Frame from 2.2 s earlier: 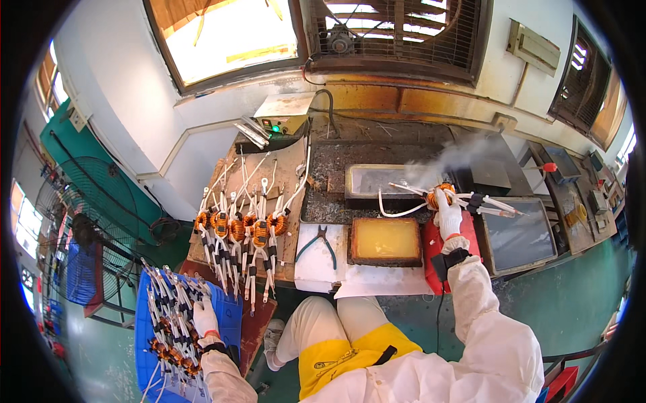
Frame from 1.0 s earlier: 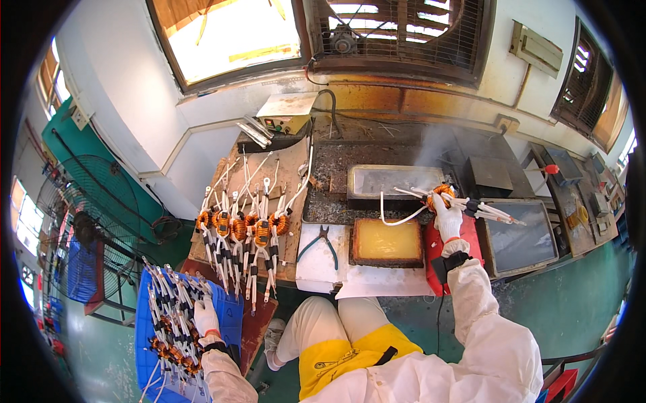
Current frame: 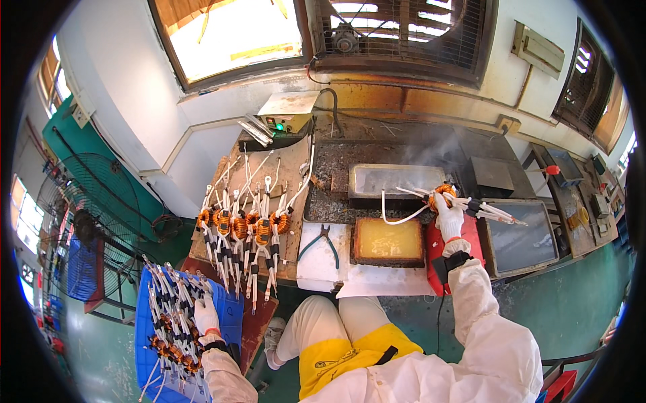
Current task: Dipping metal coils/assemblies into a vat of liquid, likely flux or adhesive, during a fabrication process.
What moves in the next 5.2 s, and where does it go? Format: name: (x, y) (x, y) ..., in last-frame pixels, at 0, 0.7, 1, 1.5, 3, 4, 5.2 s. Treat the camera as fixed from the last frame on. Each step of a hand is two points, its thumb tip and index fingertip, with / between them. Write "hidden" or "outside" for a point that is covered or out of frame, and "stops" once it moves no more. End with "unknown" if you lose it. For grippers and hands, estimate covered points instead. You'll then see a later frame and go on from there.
copper toroidal coil with white leads: (442, 197) (443, 198) (443, 198) (443, 197) (466, 196) (487, 233) (473, 267)
left hand: (206, 295)/(207, 304) (206, 295)/(207, 305) (205, 295)/(207, 305) (205, 296)/(207, 305) (206, 295)/(207, 303) (374, 292)/(375, 289) (464, 279)/(470, 275)
right hand: (435, 195)/(439, 200) (436, 194)/(440, 198) (436, 194)/(439, 198) (438, 192)/(440, 198) (468, 187)/(468, 191) (505, 229)/(476, 222) (492, 278)/(489, 284)

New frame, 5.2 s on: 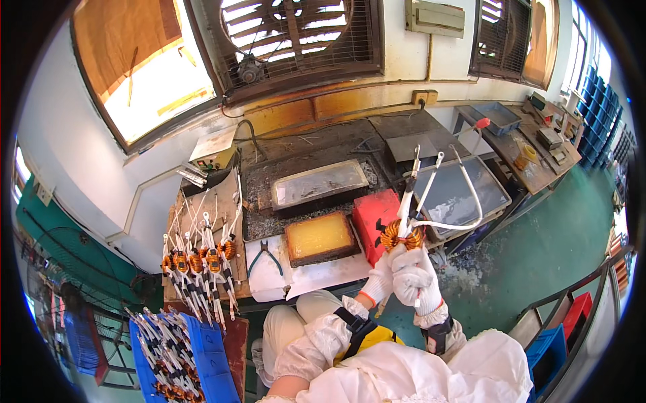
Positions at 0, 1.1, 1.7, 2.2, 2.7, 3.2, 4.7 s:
copper toroidal coil with white leads: (402, 237) (381, 240) (391, 246) (276, 217) (187, 257) (199, 256) (204, 259)
left hand: (401, 251)/(407, 246) (387, 259)/(379, 254) (387, 262)/(374, 256) (297, 232)/(292, 233) (207, 267)/(198, 269) (206, 270)/(198, 271) (217, 284)/(203, 280)
right hand: (423, 241)/(417, 247) (453, 215)/(450, 218) (478, 183)/(467, 191) (421, 205)/(413, 205) (399, 213)/(392, 213) stops

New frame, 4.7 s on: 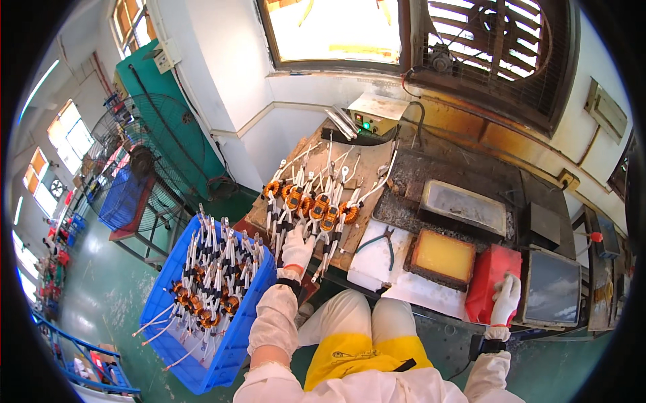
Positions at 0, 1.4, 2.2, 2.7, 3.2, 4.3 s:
left hand: (313, 238)/(301, 226) (317, 209)/(308, 209) (287, 247)/(283, 244) (212, 323)/(209, 322) (238, 322)/(238, 319) (282, 301)/(283, 294)

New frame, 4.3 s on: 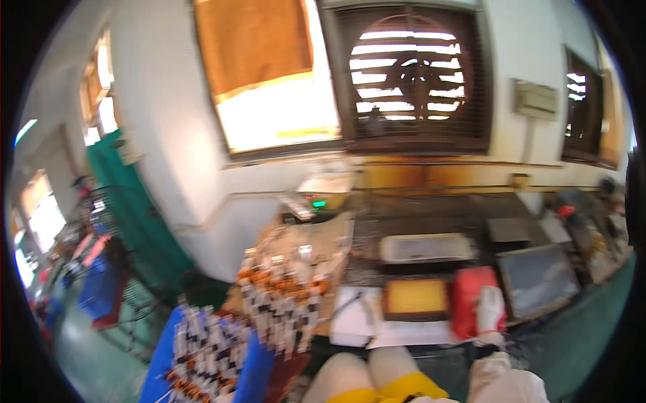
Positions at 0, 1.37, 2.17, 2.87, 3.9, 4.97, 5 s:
copper toroidal coil with white leads: hidden hidden (222, 385) (223, 378) (332, 344) (411, 330) (414, 326)
left hand: (281, 374)/(280, 367) (235, 381)/(226, 372) (233, 381)/(226, 375) (234, 381)/(232, 380) (329, 345)/(328, 336) (393, 334)/(393, 315) (383, 330)/(380, 312)
right hand: (487, 296)/(488, 289) (484, 294)/(480, 296) (484, 293)/(480, 293) (486, 294)/(483, 293) (409, 324)/(401, 308) (399, 347)/(401, 325) (404, 344)/(407, 322)

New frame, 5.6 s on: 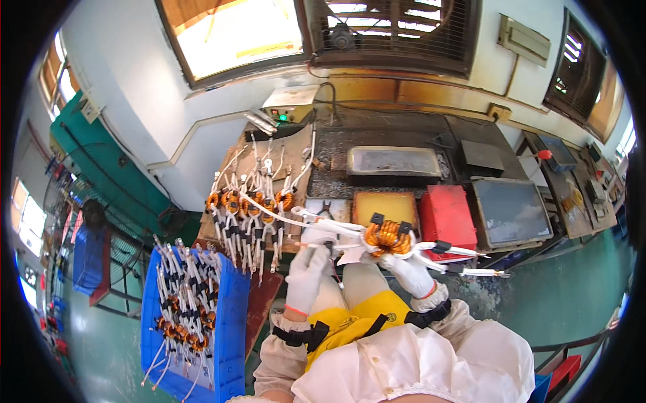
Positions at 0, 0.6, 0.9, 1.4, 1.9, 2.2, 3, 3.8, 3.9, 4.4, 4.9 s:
copper toroidal coil with white leads: (389, 239) (394, 244) (416, 244) (432, 239) (437, 230) (441, 215) (431, 217) (434, 216) (434, 216) (438, 214) (444, 209)
left hand: (325, 251)/(327, 241) (352, 261)/(357, 250) (312, 250)/(317, 235) (323, 245)/(333, 243) (387, 264)/(397, 269) (378, 239)/(386, 244) (373, 244)/(381, 246) (373, 244)/(382, 247) (373, 244)/(381, 247) (373, 241)/(378, 242) (232, 271)/(227, 266)
right hand: (378, 261)/(378, 236) (392, 265)/(387, 252) (420, 253)/(407, 242) (434, 254)/(429, 242) (430, 242)/(431, 232) (438, 220)/(438, 220) (422, 228)/(430, 218) (426, 224)/(434, 219) (426, 224)/(434, 219) (439, 216)/(440, 214) (450, 206)/(444, 206)

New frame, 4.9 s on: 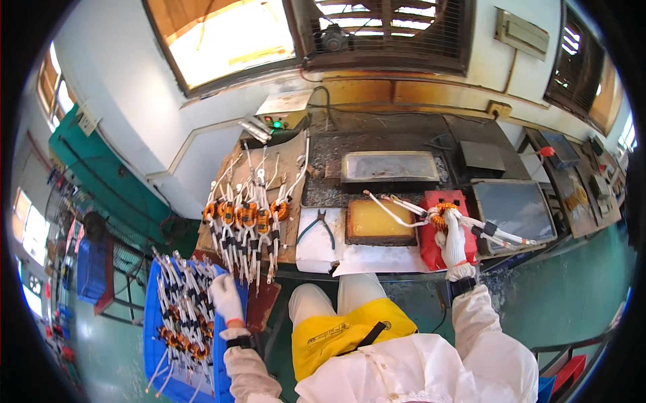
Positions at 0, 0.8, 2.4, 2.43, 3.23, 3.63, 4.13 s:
copper toroidal coil with white leads: (443, 216) (448, 188) (439, 180) stops
left hand: (229, 281)/(224, 277) (229, 296)/(224, 297) unknown
right hand: (449, 212)/(443, 212) (457, 179)/(451, 183) (445, 168)/(437, 178) stops

